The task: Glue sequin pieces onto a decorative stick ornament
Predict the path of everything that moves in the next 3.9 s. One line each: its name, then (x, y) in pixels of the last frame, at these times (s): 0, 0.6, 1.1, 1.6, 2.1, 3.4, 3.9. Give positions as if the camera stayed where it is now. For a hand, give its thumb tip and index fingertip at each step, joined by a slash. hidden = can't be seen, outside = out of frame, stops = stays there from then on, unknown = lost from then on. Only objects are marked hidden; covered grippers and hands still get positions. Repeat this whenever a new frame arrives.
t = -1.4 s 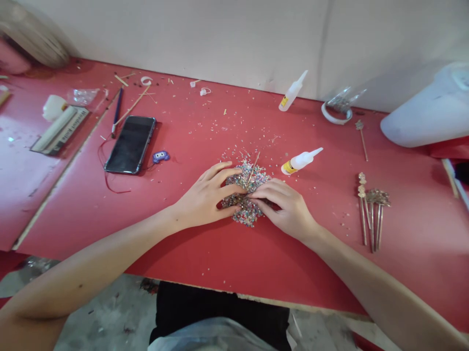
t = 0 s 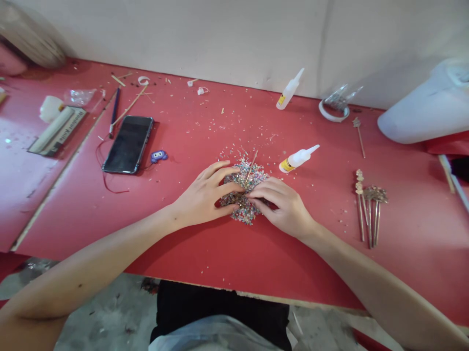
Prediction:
metal tweezers: (266, 200) (265, 200) (265, 200) (266, 203) (265, 203) (269, 201) (273, 193)
right hand: (252, 199)/(247, 199) (253, 199)/(247, 200) (253, 199)/(247, 200) (252, 202)/(245, 202) (253, 202)/(245, 202) (254, 200)/(250, 198) (262, 192)/(258, 188)

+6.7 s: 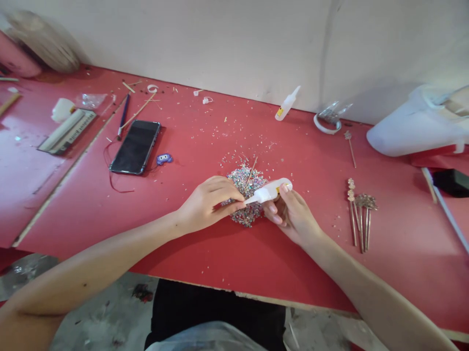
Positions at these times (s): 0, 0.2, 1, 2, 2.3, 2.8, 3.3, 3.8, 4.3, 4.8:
left hand: (245, 206)/(244, 205) (244, 206)/(244, 206) (236, 204)/(238, 207) (233, 200)/(232, 206) (233, 199)/(233, 205) (237, 202)/(240, 204) (236, 197)/(236, 200) (232, 195)/(231, 200) (229, 195)/(230, 201) (233, 196)/(236, 196)
right hand: (279, 184)/(267, 197) (282, 184)/(267, 194) (277, 191)/(266, 192) (281, 191)/(271, 182) (288, 182)/(274, 183) (281, 188)/(266, 189) (280, 192)/(269, 186) (275, 202)/(271, 188) (281, 198)/(274, 185) (280, 196)/(272, 185)

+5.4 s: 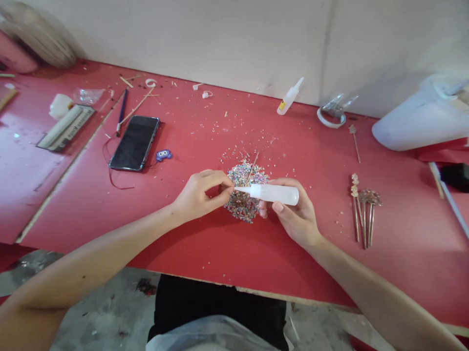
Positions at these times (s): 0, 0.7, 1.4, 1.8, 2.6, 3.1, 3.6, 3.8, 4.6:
white glue bottle with yellow label: (273, 194) (285, 194) (281, 180) (274, 179) (276, 183) (272, 183) (268, 183) stops
left hand: (231, 188)/(231, 195) (227, 193)/(226, 200) (219, 179)/(213, 185) (218, 178)/(219, 183) (236, 201)/(238, 201) (233, 215)/(240, 206) stops
right hand: (274, 204)/(273, 186) (287, 194)/(283, 187) (280, 175)/(272, 176) (272, 182)/(267, 175) (275, 182)/(265, 178) (270, 179)/(261, 179) (263, 181)/(258, 181) stops

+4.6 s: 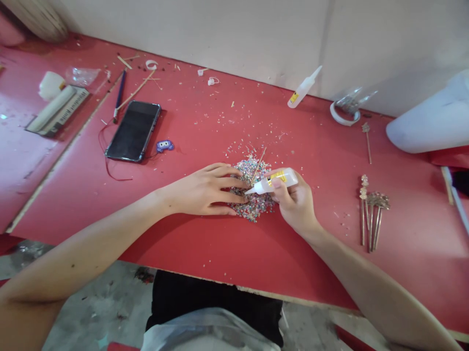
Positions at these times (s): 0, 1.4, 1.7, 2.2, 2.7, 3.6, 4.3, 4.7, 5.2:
white glue bottle with yellow label: (276, 181) (272, 182) (270, 182) (270, 182) (271, 183) (275, 182) (274, 187) (274, 187) (278, 192)
right hand: (272, 179)/(265, 179) (265, 179)/(263, 183) (261, 181)/(262, 181) (262, 182)/(263, 181) (263, 182)/(264, 181) (265, 182)/(267, 182) (262, 187)/(265, 182) (262, 188)/(265, 183) (264, 192)/(269, 184)

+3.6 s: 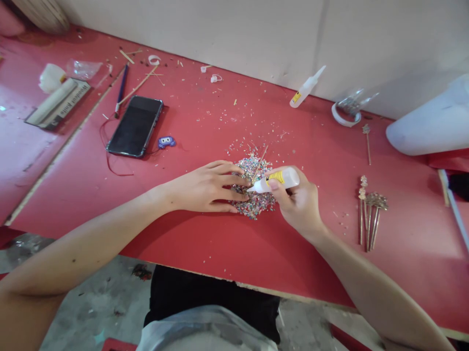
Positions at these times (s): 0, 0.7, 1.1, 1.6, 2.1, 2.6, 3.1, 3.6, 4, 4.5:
white glue bottle with yellow label: (277, 180) (276, 185) (276, 185) (280, 190) (310, 155) (305, 163) stops
metal tweezers: hidden hidden hidden hidden (277, 191) (277, 191) (277, 189) (289, 190) (284, 192) (275, 197)
right hand: (267, 180)/(268, 180) (264, 184)/(267, 181) (264, 186)/(267, 182) (266, 190)/(270, 182) (293, 168)/(314, 155) (286, 167)/(307, 151) (281, 188)/(278, 182) (281, 187)/(277, 182) (273, 194)/(268, 188) (264, 195)/(258, 194)

